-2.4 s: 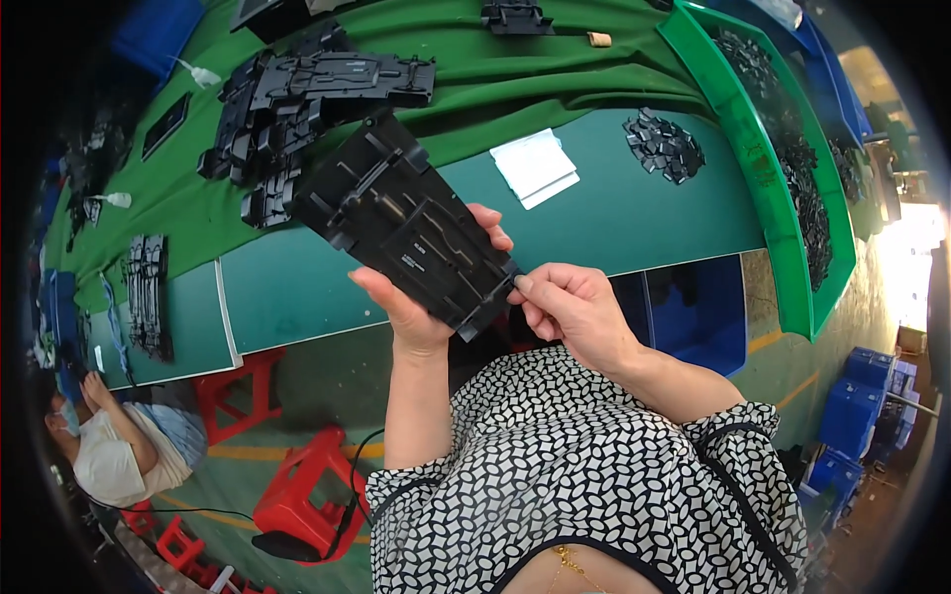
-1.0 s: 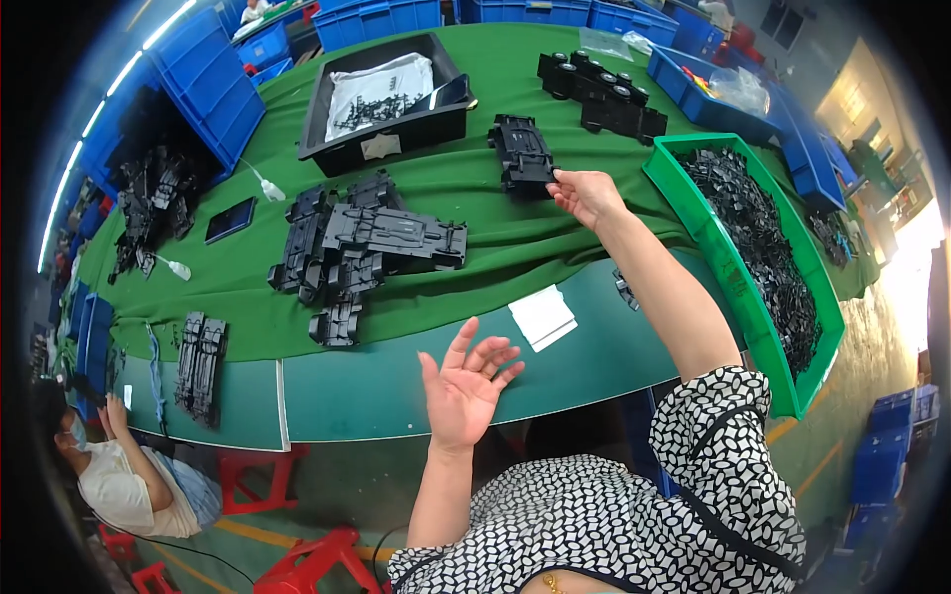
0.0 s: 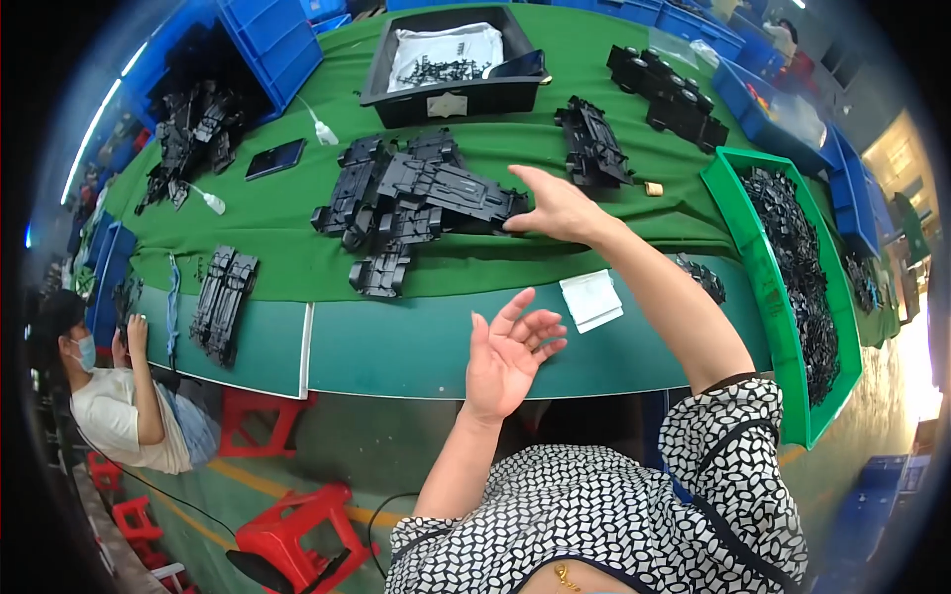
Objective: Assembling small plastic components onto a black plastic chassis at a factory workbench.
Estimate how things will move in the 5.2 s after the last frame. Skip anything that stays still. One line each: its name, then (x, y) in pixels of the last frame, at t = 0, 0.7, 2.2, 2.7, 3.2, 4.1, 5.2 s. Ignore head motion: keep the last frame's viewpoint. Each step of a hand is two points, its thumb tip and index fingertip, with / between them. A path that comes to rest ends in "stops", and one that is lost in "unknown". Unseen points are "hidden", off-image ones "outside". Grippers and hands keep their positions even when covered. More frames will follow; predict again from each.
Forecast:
black plastic chassis: (452, 189) (504, 257) (501, 328) (500, 326) (505, 327) (506, 320) hidden
small black plastic tab: hidden hidden hidden (704, 312) (669, 325) (598, 287) (593, 289)
left hand: (469, 314)/(531, 292) (470, 306)/(535, 288) (445, 320)/(516, 299) (443, 322)/(514, 300) (441, 324)/(523, 299) (445, 326)/(536, 304) unknown
right hand: (513, 223)/(515, 167) (599, 252)/(572, 199) (698, 315)/(700, 303) (712, 316)/(705, 302) (679, 325)/(668, 317) (610, 290)/(606, 284) (603, 297)/(605, 285)

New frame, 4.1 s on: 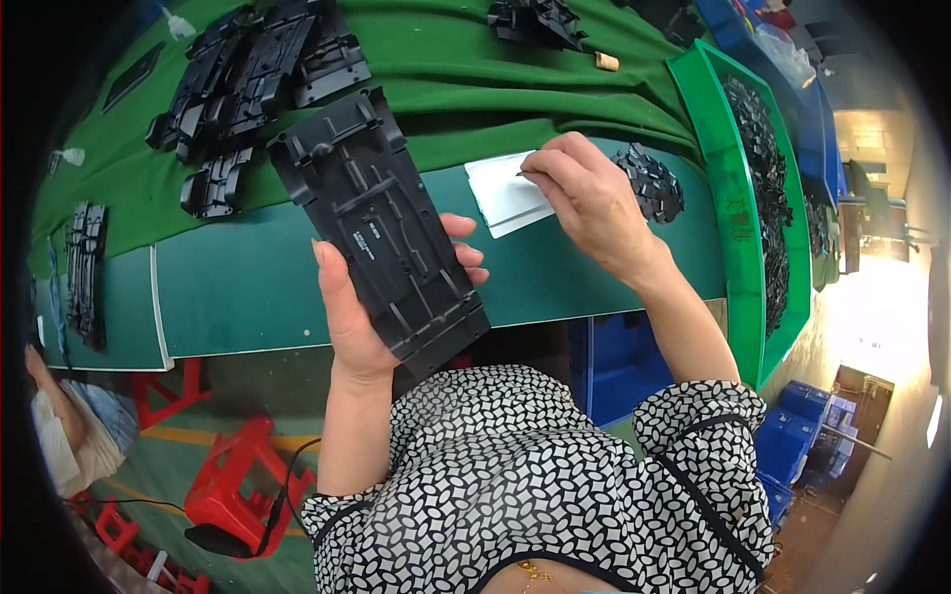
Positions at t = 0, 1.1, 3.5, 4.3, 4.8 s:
small black plastic tab: (523, 174) (514, 175) (518, 202) (516, 297) (494, 319)
right hand: (541, 178)/(535, 169) (528, 186)/(532, 171) (533, 202)/(534, 196) (530, 298)/(532, 285) (520, 322)/(506, 322)

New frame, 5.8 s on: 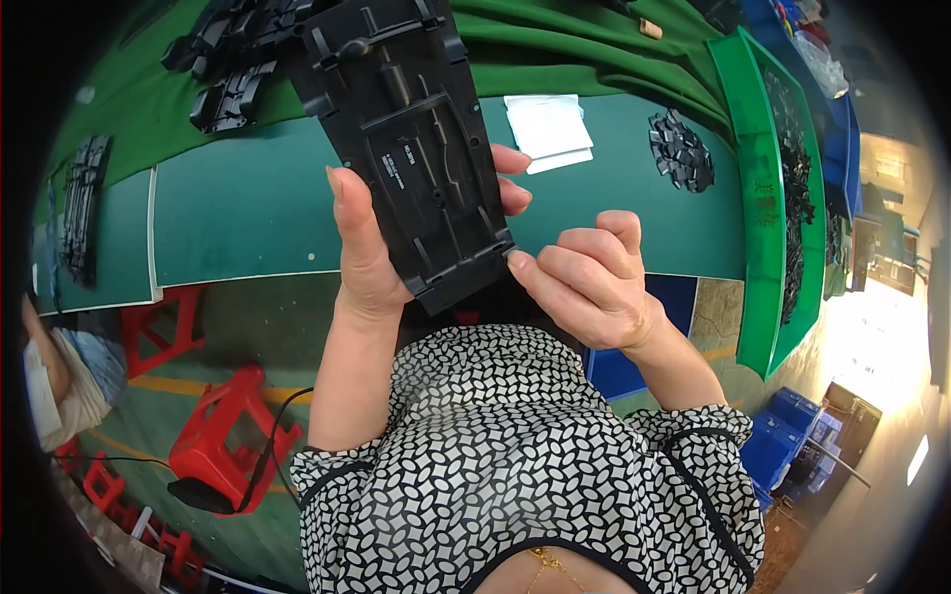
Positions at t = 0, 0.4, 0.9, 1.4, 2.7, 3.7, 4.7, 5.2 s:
black plastic chassis: (413, 156) (407, 156) (389, 150) (380, 158) (388, 160) (390, 163) (382, 157) (395, 150)
left hand: (291, 182)/(480, 128) (283, 193)/(474, 127) (272, 209)/(445, 128) (271, 249)/(428, 124) (275, 280)/(450, 153) (280, 304)/(482, 184) (278, 293)/(459, 167) (288, 271)/(453, 144)
right hand: (539, 279)/(530, 264) (531, 280)/(523, 267) (529, 285)/(517, 264) (513, 268)/(506, 291) (512, 271)/(508, 296) (507, 263)/(500, 290) unknown

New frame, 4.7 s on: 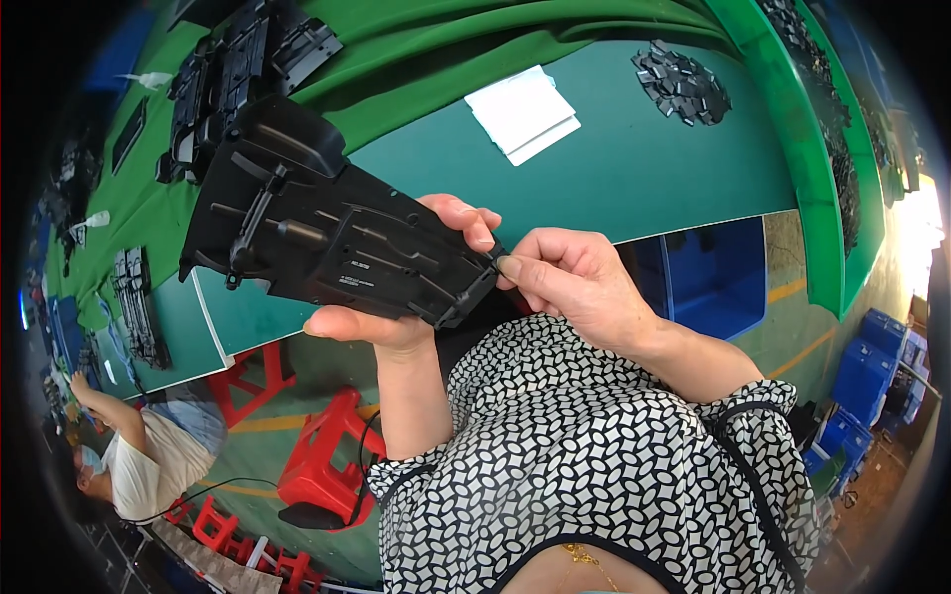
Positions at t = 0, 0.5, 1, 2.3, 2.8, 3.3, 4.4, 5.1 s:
black plastic chassis: (339, 226) (347, 214) (372, 201) hidden (395, 180) (389, 183) stops
small black plastic tab: (505, 259) (507, 258) (489, 278) hidden (518, 254) (514, 251) stops
small black plastic tab: hidden hidden hidden (668, 138) (624, 157) (522, 103) stops
left hand: (301, 356)/(403, 211) (302, 339)/(394, 190) (274, 251)/(375, 155) unknown

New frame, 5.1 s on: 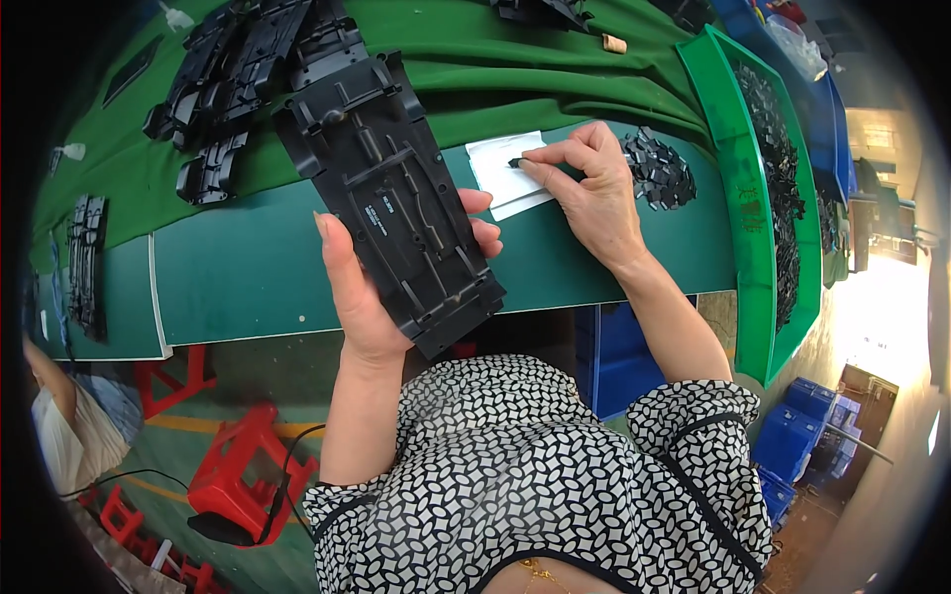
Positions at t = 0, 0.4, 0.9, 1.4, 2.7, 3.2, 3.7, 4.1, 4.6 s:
black plastic chassis: (391, 205) (394, 214) (412, 206) (417, 207) (416, 211) (419, 214) (417, 213) (416, 212) (403, 208)
small black plastic tab: (516, 162) (526, 156) (460, 343) (442, 330) (443, 331) (438, 330) stops
left hand: (294, 223)/(452, 179) (298, 228)/(438, 175) (313, 206)/(464, 168) (334, 205)/(466, 166) (331, 225)/(466, 172) (336, 230)/(475, 178) unknown
right hand: (534, 170)/(537, 156) (545, 167)/(548, 155) (488, 336)/(470, 342) (479, 337)/(450, 339) (475, 332)/(452, 337) (470, 332)/(446, 336) (474, 341)/(445, 326) unknown

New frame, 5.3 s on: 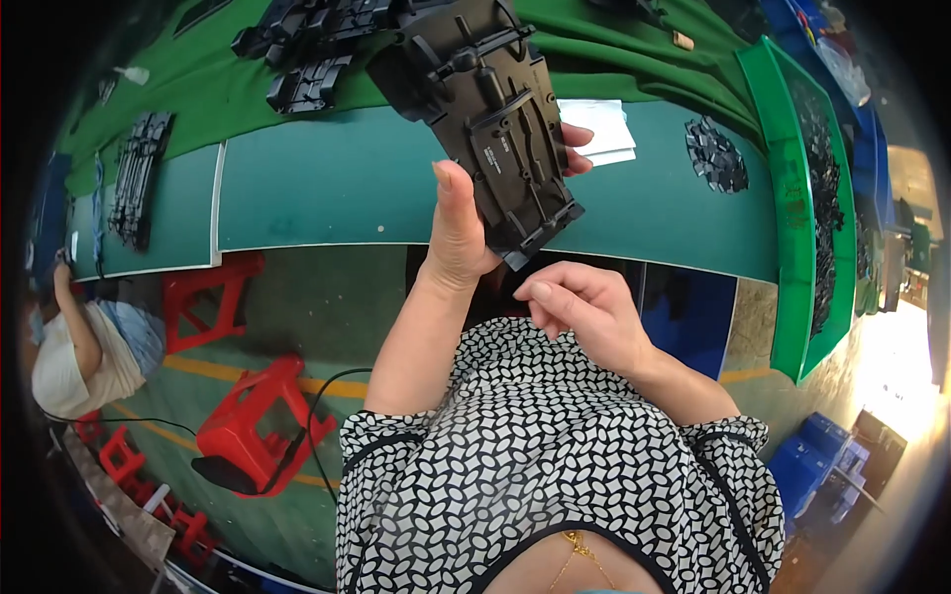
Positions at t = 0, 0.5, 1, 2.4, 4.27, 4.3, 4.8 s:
black plastic chassis: (493, 131) (501, 120) (499, 111) outside stops
black plastic chassis: (345, 21) (345, 21) (345, 21) (345, 21) (560, 159) (561, 157) (556, 147)
left hand: (417, 169)/(556, 112) (443, 170)/(562, 117) (425, 162)/(550, 113) (452, 121)/(535, 101) (448, 112)/(571, 117) (444, 114)/(565, 117) (428, 124)/(541, 117)
right hand: (539, 285)/(524, 296) (525, 255)/(512, 276) (518, 258)/(506, 276) (669, 25)/(668, 31) (598, 78)/(588, 45) (590, 80)/(578, 47) (619, 138)/(625, 109)

